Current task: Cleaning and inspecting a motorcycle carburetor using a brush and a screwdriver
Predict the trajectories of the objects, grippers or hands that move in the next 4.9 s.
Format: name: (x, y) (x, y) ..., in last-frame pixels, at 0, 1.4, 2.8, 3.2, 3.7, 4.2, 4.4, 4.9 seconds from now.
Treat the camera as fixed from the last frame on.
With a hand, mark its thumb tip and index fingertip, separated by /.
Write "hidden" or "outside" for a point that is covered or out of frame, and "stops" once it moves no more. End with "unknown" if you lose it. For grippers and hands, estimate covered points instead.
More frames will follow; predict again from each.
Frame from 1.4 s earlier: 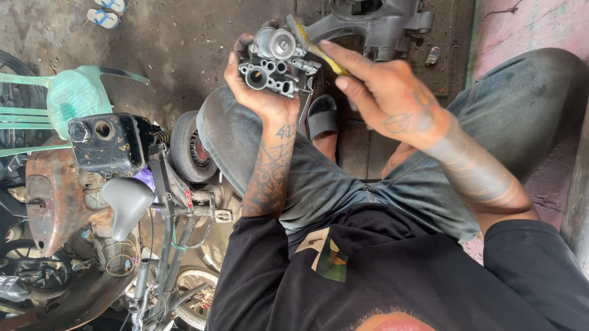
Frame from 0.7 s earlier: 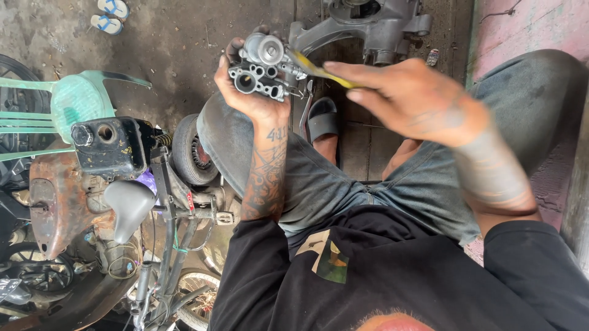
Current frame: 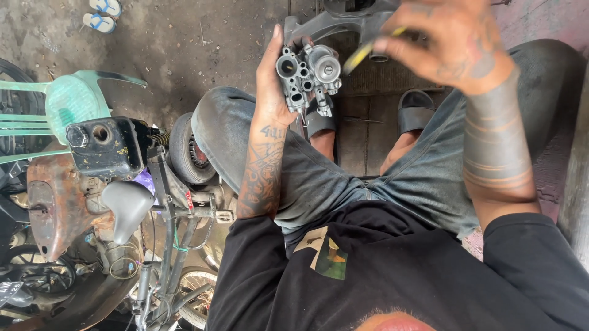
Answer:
gray metal carburetor: (307, 76) (317, 83) stops
yellow-handled wire brush: (382, 39) (375, 63) (389, 37) (379, 41) (376, 53) (374, 47) (373, 48) (368, 55)
left hand: (274, 32)/(309, 42) (290, 39)/(315, 51) stops
right hand: (374, 42)/(392, 38) (364, 71)/(376, 58) (375, 49)/(386, 36) (365, 55)/(380, 46) (371, 51)/(384, 41) (368, 43)/(383, 36) (367, 46)/(380, 38) (359, 58)/(374, 49)

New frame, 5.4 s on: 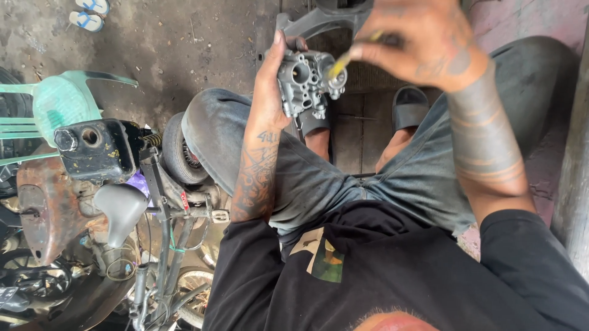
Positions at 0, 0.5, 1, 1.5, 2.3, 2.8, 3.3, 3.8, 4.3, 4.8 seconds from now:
gray metal carburetor: (308, 81) (308, 80) (269, 62) (267, 61) (261, 66) (264, 68) (265, 69) (268, 70) (268, 71) (273, 73)
yellow-handled wire brush: (363, 46) (356, 58) (332, 60) (322, 57) (337, 68) (362, 78) (363, 80) (332, 65) (326, 65) (330, 63)
left hand: (275, 37)/(304, 48) (274, 38)/(303, 47) (220, 63)/(243, 45) (227, 72)/(240, 50) (229, 75)/(238, 55) (230, 84)/(242, 59) (232, 89)/(242, 63) (247, 94)/(249, 67) (246, 94)/(245, 66) (253, 94)/(255, 68)
right hand: (355, 51)/(366, 44) (342, 63)/(357, 55) (345, 66)/(324, 36) (335, 71)/(308, 45) (341, 64)/(319, 53) (370, 66)/(352, 61) (372, 69)/(351, 61) (336, 72)/(317, 44) (341, 78)/(313, 50) (346, 71)/(319, 44)

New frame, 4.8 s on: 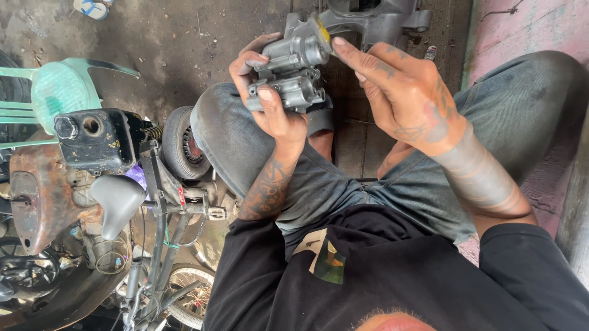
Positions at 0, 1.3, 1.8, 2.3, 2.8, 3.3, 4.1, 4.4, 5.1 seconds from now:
gray metal carburetor: (289, 68) (290, 69) (290, 71) (296, 73) (296, 73) (298, 72) (310, 70) (314, 73) (319, 72)
yellow-handled wire brush: (348, 61) (348, 61) (349, 69) (348, 53) (347, 50) outside (388, 26) (391, 33) (394, 30)
left hand: (268, 88)/(270, 62) (256, 82)/(268, 56) (249, 80)/(268, 55) (254, 82)/(274, 56) (249, 80)/(271, 56) (239, 50)/(278, 43) (258, 36)/(298, 39) (264, 35)/(306, 34) (272, 35)/(312, 39)
right hand: (363, 70)/(339, 40) (368, 67)/(335, 47) (368, 74)/(335, 55) (373, 65)/(339, 41) (370, 65)/(338, 41) (411, 6)/outside (354, 44)/(351, 32) (360, 45)/(354, 31) (365, 52)/(360, 37)

